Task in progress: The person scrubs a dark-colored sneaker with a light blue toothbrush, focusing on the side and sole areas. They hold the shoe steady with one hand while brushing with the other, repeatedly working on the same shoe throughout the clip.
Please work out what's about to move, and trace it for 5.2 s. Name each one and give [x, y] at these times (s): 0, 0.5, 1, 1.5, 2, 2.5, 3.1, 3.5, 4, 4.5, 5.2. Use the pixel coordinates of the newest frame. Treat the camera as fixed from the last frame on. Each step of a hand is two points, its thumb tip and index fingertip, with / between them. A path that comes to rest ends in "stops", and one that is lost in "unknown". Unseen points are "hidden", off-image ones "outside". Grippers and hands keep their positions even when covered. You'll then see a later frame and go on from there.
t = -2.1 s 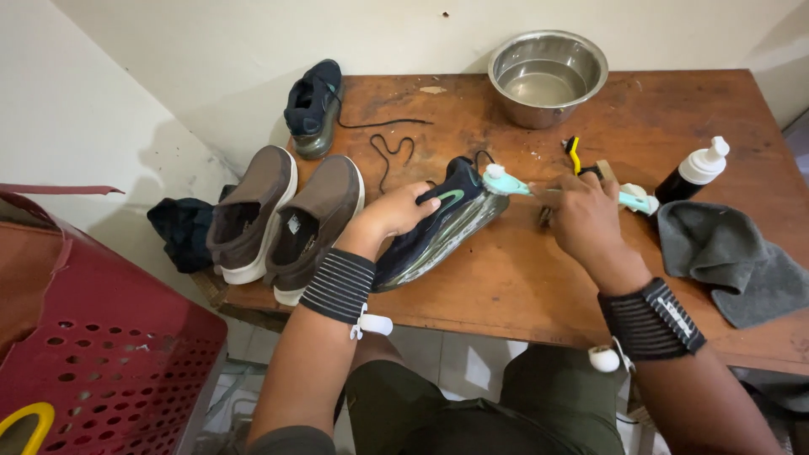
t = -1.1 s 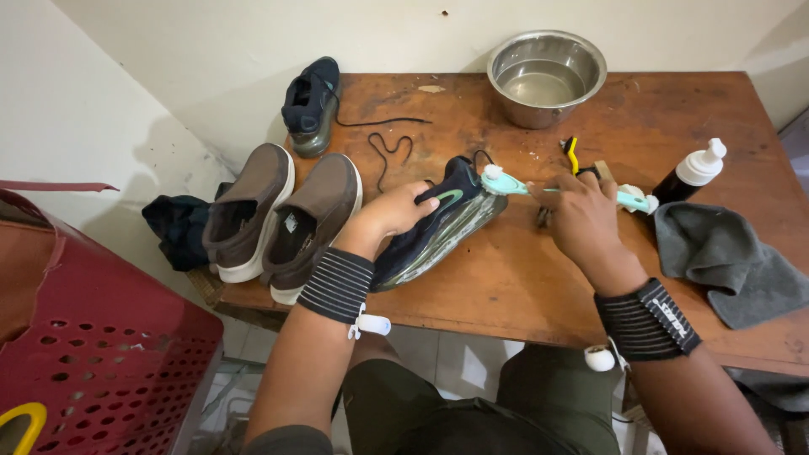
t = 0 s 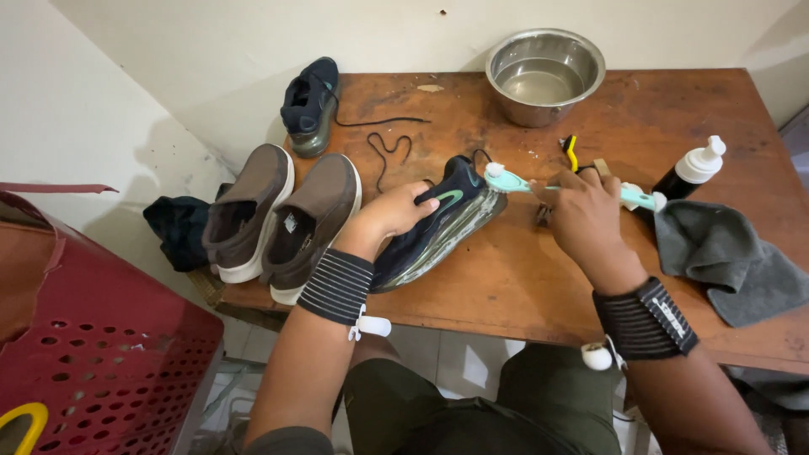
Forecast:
light blue long-handled brush: [571, 191] [565, 186] [568, 188] [570, 194] [561, 203] [567, 218] [551, 224] [540, 232] [555, 211] [558, 207] [546, 213]
right hand: [557, 215]/[545, 206] [549, 207]/[540, 203] [554, 208]/[544, 205] [559, 216]/[547, 213] [546, 224]/[535, 225] [558, 235]/[539, 233] [546, 242]/[527, 243] [538, 249]/[516, 247] [546, 233]/[531, 226] [549, 228]/[535, 226] [537, 232]/[521, 236]

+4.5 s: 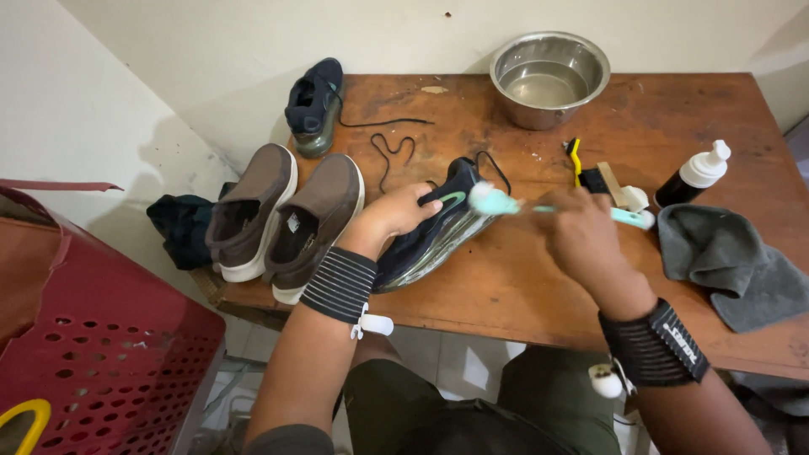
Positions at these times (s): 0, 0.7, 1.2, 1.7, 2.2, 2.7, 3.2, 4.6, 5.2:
light blue long-handled brush: [560, 210] [548, 216] [574, 216] [561, 212] [558, 213] [536, 185] [516, 185] [563, 198] [538, 224]
right hand: [551, 230]/[536, 228] [538, 235]/[523, 238] [567, 234]/[552, 223] [552, 234]/[536, 222] [547, 233]/[534, 232] [527, 202]/[507, 207] [510, 200]/[490, 205] [551, 217]/[538, 219] [534, 239]/[514, 241]

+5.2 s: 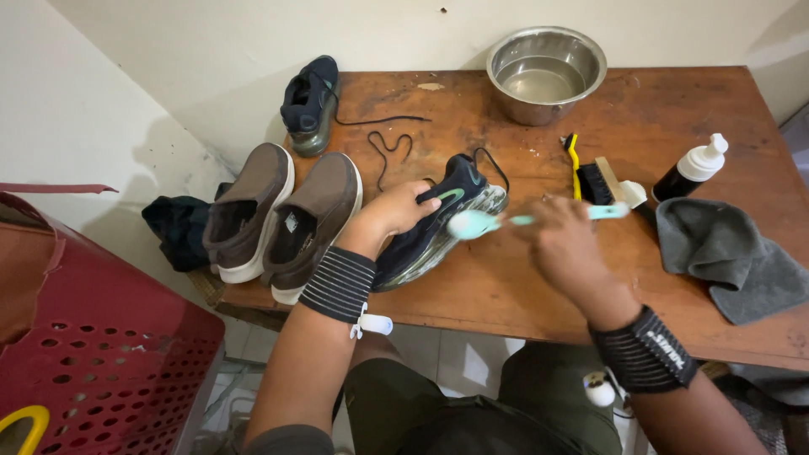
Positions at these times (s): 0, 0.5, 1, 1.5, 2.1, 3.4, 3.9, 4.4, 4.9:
light blue long-handled brush: [537, 219] [494, 256] [507, 241] [518, 226] [498, 230] [494, 216] [488, 227] [484, 241] [471, 249]
right hand: [533, 233]/[513, 236] [497, 276]/[467, 274] [503, 256]/[478, 255] [517, 238]/[490, 238] [493, 243]/[470, 246] [495, 228]/[464, 231] [488, 241]/[462, 244] [478, 252]/[458, 261] [467, 261]/[446, 269]

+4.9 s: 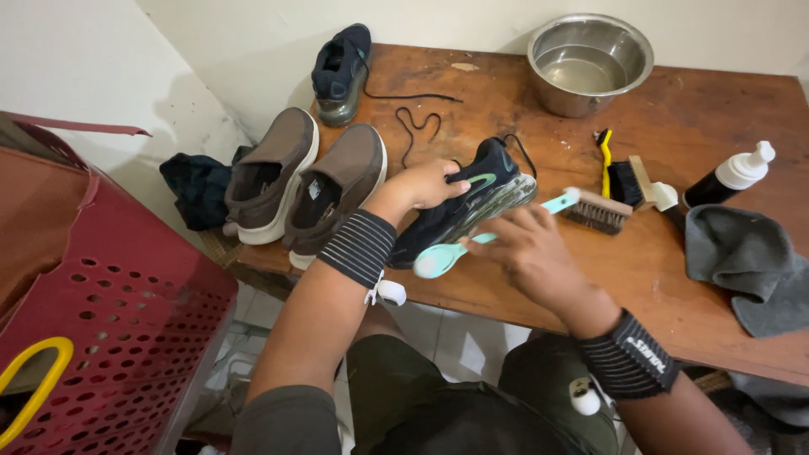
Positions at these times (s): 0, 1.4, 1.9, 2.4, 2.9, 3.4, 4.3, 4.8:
light blue long-handled brush: [497, 233] [564, 212] [538, 245] [545, 244] [580, 228] [531, 256] [564, 244] [542, 252]
right hand: [491, 244]/[468, 250] [554, 226]/[531, 223] [535, 246]/[508, 248] [541, 253]/[527, 255] [567, 227]/[557, 227] [528, 259]/[508, 264] [557, 251]/[550, 252] [526, 253]/[515, 251]

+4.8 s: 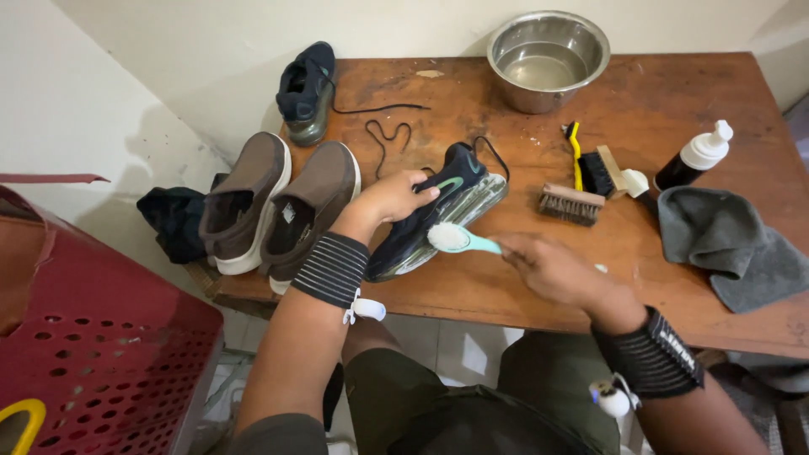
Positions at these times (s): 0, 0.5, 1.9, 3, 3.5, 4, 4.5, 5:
light blue long-handled brush: [517, 253] [527, 234] [501, 250] [566, 211] [571, 202] [563, 199] [562, 203] [569, 211]
right hand: [501, 256]/[491, 254] [503, 234]/[500, 239] [484, 251]/[459, 249] [551, 208]/[531, 208] [562, 201]/[539, 197] [543, 199]/[534, 201] [547, 206]/[532, 204] [558, 209]/[538, 207]

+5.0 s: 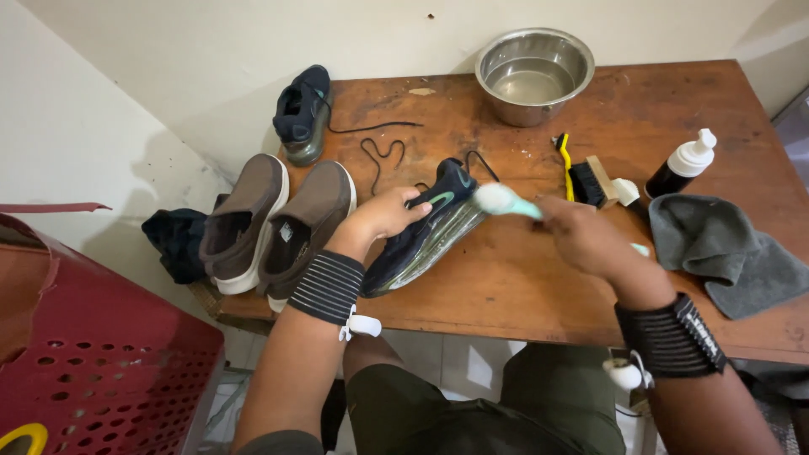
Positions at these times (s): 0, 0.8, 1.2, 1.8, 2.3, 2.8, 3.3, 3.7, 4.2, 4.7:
light blue long-handled brush: [560, 222] [542, 214] [566, 195] [556, 205] [544, 213] [488, 246] [466, 255] [464, 258] [464, 257] [555, 200]
right hand: [549, 221]/[530, 219] [531, 226]/[515, 229] [559, 208]/[547, 209] [538, 220]/[535, 219] [532, 227]/[522, 226] [485, 264]/[463, 264] [475, 286]/[444, 272] [460, 274]/[440, 277] [465, 268]/[443, 274] [542, 218]/[531, 220]

